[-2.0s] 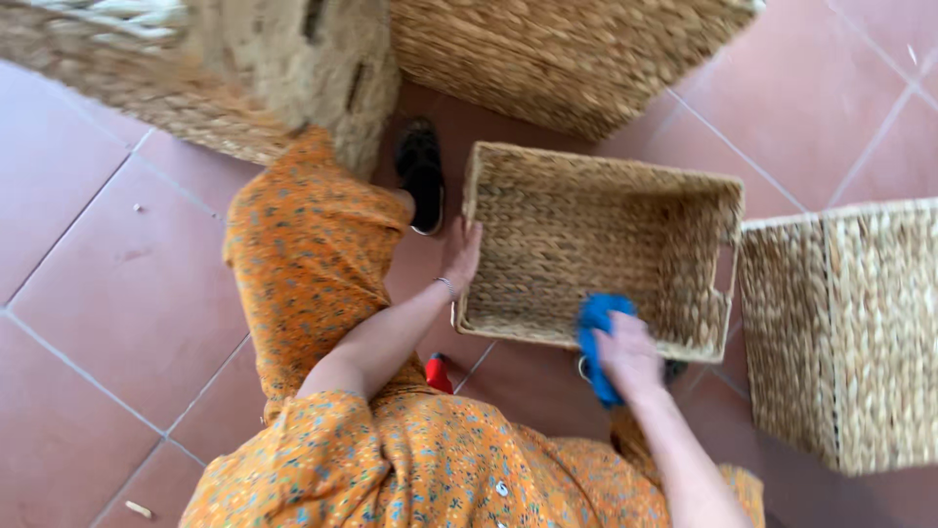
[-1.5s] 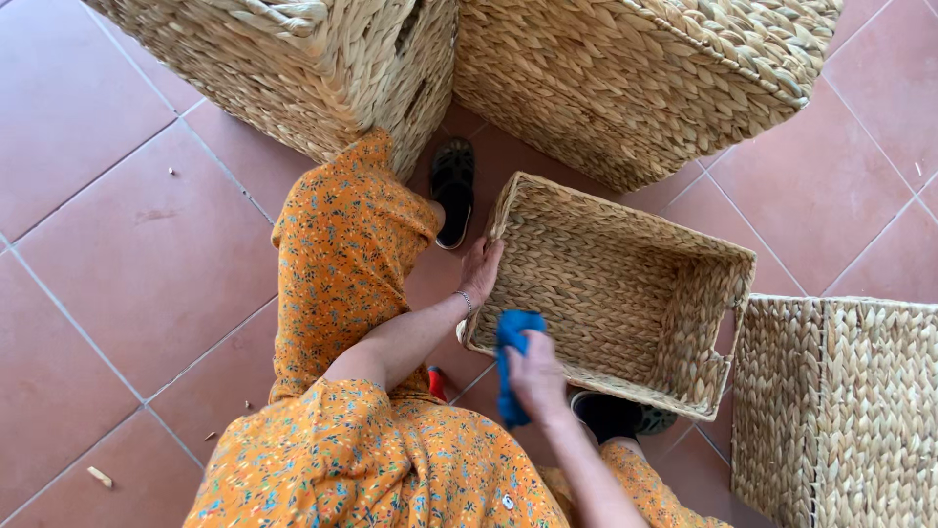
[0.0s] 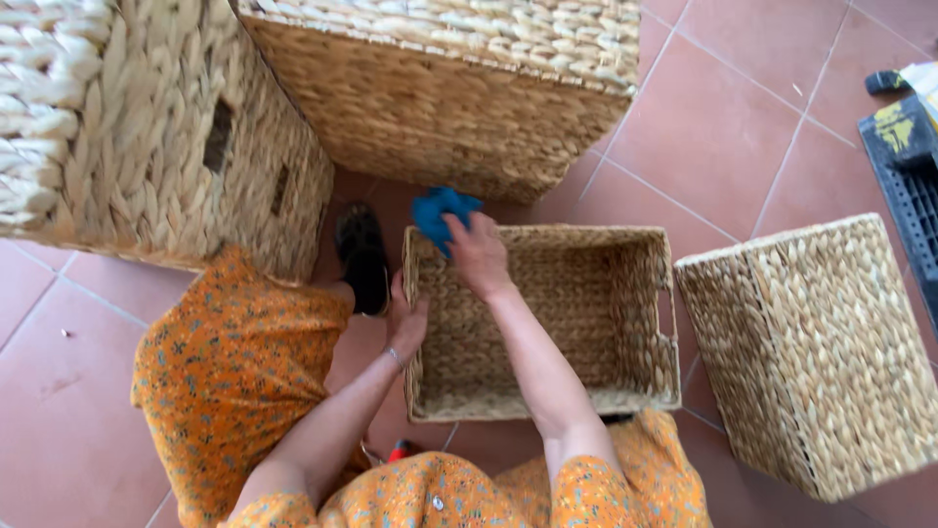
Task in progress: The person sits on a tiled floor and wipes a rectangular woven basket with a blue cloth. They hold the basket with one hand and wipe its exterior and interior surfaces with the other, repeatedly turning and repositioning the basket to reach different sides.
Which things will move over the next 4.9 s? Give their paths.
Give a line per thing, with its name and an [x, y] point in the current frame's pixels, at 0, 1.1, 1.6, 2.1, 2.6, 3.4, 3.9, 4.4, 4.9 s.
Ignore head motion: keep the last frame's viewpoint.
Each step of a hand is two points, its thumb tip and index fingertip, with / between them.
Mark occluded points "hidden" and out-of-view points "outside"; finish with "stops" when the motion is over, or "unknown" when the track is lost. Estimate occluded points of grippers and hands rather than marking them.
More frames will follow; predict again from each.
small rectangular woven basket: [542, 323] [539, 316] [538, 318] [542, 318] [540, 319] [540, 322] [530, 324] [549, 319] [599, 309]
blue cloth: [444, 216] [624, 224] [413, 221] [627, 225] [486, 219] [474, 225] [688, 274] [723, 306] [807, 351]
left hand: [426, 291]/[402, 266] [423, 287]/[399, 263] [421, 288]/[394, 265] [422, 287]/[397, 264] [420, 294]/[396, 267] [414, 312]/[389, 278] [398, 275]/[377, 264] [395, 262]/[401, 254] [446, 351]/[424, 298]
right hand: [455, 242]/[457, 213] [619, 221]/[639, 214] [418, 245]/[427, 219] [619, 223]/[639, 218] [485, 227]/[501, 209] [477, 241]/[489, 225] [696, 262]/[709, 260] [751, 302]/[739, 287] [815, 347]/[829, 346]

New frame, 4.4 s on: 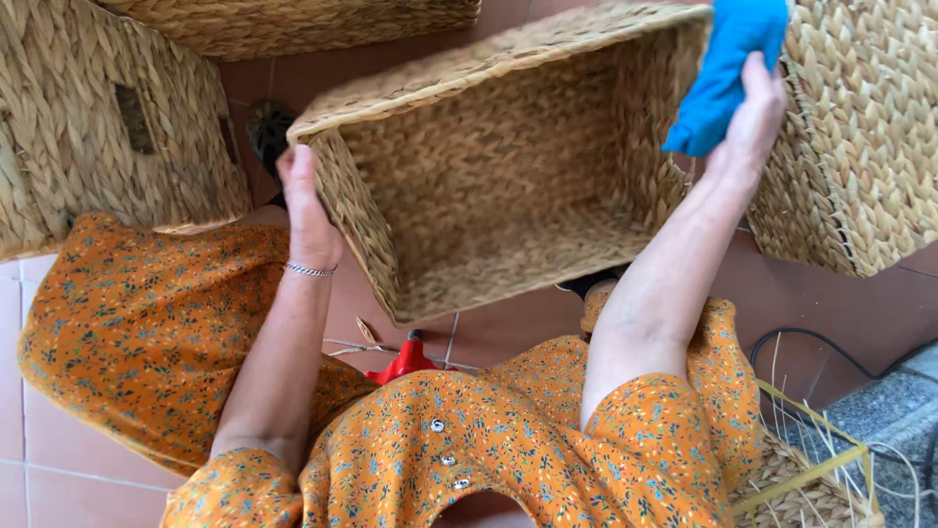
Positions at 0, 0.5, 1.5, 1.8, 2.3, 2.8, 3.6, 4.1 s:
small rectangular woven basket: [506, 161] [558, 130] [576, 125] [557, 125] [560, 138] [556, 136] [553, 146] [541, 153]
blue cloth: [727, 73] [839, 98] [797, 82] [384, 152] [785, 70] [515, 59] [516, 177] [575, 161]
left hand: [295, 151]/[310, 138] [391, 235]/[349, 183] [393, 160]/[370, 127] [375, 164]/[356, 127] [365, 169]/[364, 135] [359, 172]/[369, 141] [359, 172]/[370, 142] [357, 173]/[354, 146]
right hand: [763, 53]/[747, 38] [851, 89]/[871, 82] [762, 79]/[813, 59] [434, 185]/[419, 154] [736, 83]/[776, 60] [541, 101]/[549, 67] [544, 221]/[540, 189] [565, 226]/[579, 198]

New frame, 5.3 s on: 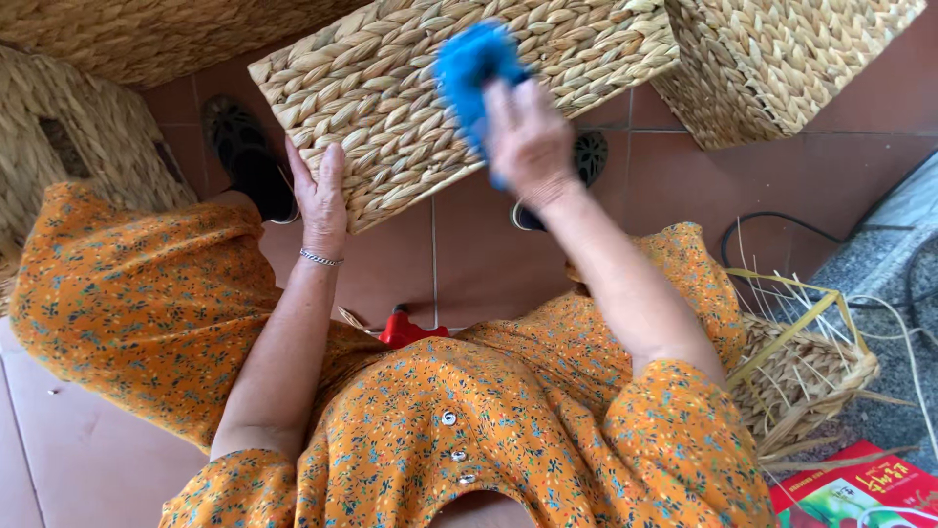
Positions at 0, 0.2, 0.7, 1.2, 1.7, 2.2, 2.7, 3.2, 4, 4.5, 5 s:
small rectangular woven basket: [466, 91] [473, 91] [499, 141] [496, 150] [495, 160] [501, 165] [454, 121] [457, 104] [470, 105] [475, 117] [476, 115]
blue cloth: [475, 76] [668, 10] [341, 217] [678, 22] [645, 40] [689, 53] [674, 61] [668, 64] [352, 151] [508, 54] [432, 83]
left hand: [329, 153]/[294, 129] [346, 176]/[308, 144] [400, 268]/[340, 216] [355, 257]/[331, 221] [307, 227]/[311, 214] [296, 203]/[328, 199] [328, 226]/[316, 177] [342, 209]/[317, 151] [331, 175]/[329, 170] [342, 187]/[343, 177] [342, 191]/[341, 182]
right hand: [489, 120]/[497, 88] [647, 38]/[684, 10] [393, 223]/[364, 201] [647, 51]/[679, 15] [641, 65]/[667, 32] [706, 13]/[706, 1] [675, 48]/[675, 36] [654, 65]/[676, 45] [392, 174]/[373, 145] [487, 55]/[506, 25] unknown

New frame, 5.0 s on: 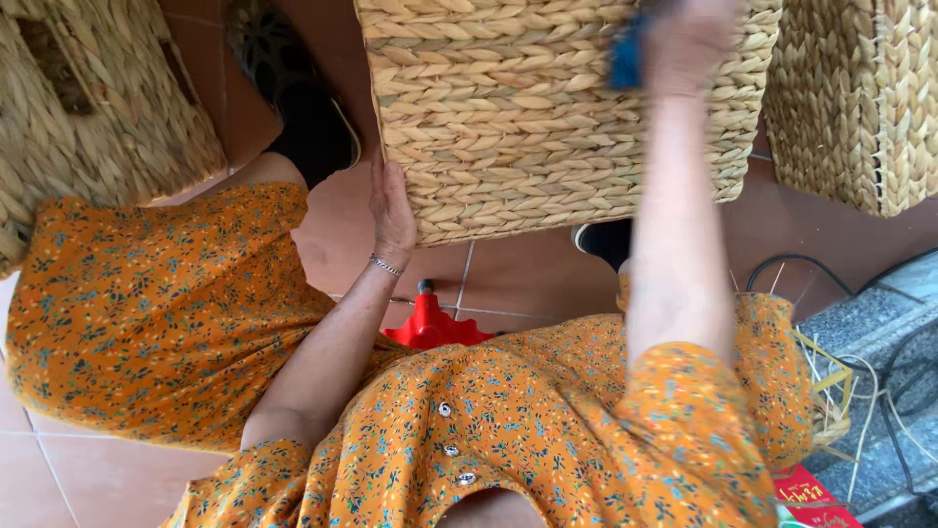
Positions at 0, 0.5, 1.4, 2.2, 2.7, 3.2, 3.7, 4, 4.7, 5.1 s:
small rectangular woven basket: [569, 106] [565, 128] [527, 101] [532, 102] [544, 82] [545, 82] [534, 86] [534, 94] [535, 87] [545, 70]
blue cloth: [533, 60] [427, 79] [412, 206] [417, 189] [656, 30] [623, 8] [432, 131] [577, 111] [491, 130] [770, 21]
left hand: [391, 165]/[384, 140] [381, 161]/[372, 141] [347, 128]/[357, 109] [346, 133]/[359, 119] [361, 139]/[367, 125] [364, 151]/[371, 138] [354, 143]/[366, 131] [359, 142]/[362, 127] [339, 103]/[352, 91] outside

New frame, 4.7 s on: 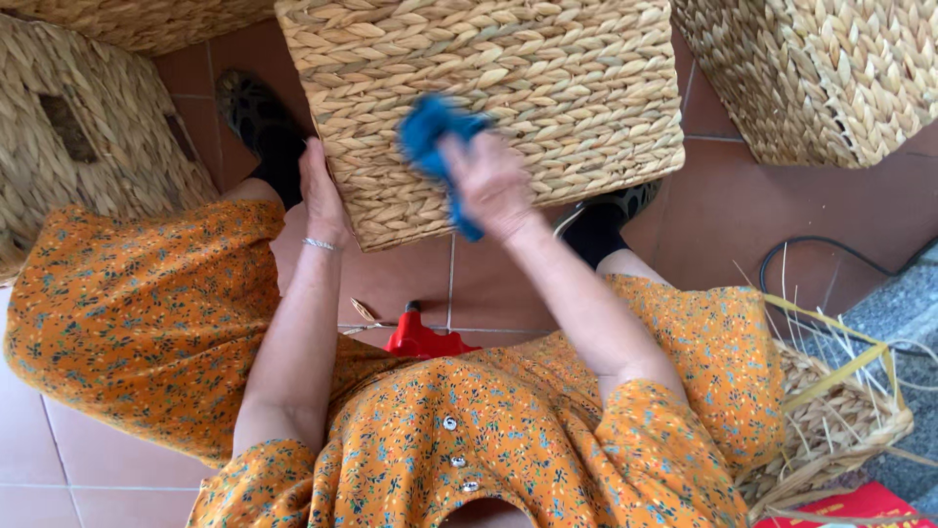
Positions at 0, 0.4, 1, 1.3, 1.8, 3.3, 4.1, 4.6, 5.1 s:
small rectangular woven basket: [487, 106] [489, 91] [529, 58] outside [545, 6] [533, 15] [535, 14] [532, 17] [537, 39]
blue cloth: [437, 139] [687, 5] outside [768, 15] outside outside outside [379, 67] outside
left hand: [310, 141]/[327, 135] [279, 16]/[284, 31] [280, 6]/outside [316, 69]/[283, 59] [363, 96]/[331, 77] [327, 96]/[327, 76] [330, 98]/[330, 80] [332, 102]/[329, 80] [345, 114]/[341, 95]
right hand: [469, 166]/[456, 139] [689, 2]/outside outside outside outside outside [535, 7]/outside [414, 113]/[406, 67] outside

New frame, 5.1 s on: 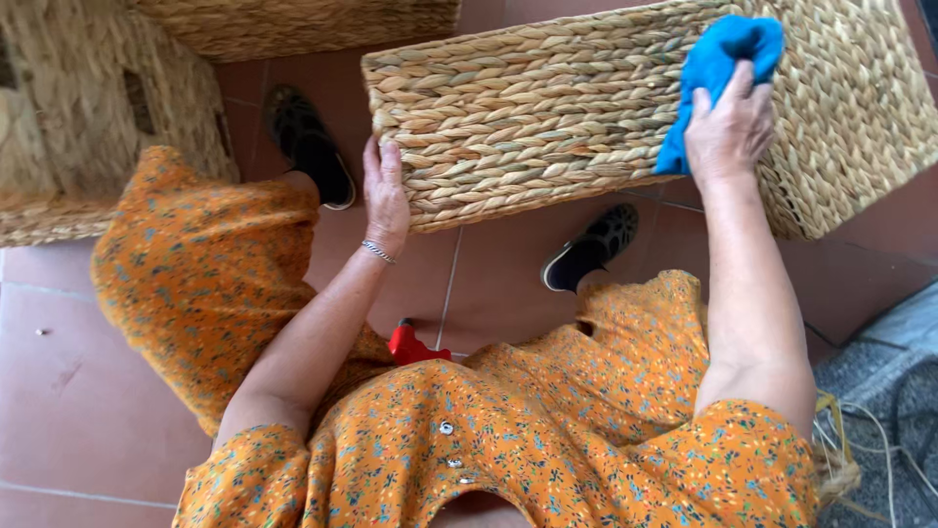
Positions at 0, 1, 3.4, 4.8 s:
small rectangular woven basket: [557, 114] [558, 124] [549, 111] [537, 143]
blue cloth: [718, 73] [743, 71] [701, 62] [396, 122]
right hand: [690, 93]/[739, 55] [718, 74]/[772, 43] [671, 91]/[704, 59] [436, 159]/[421, 121]

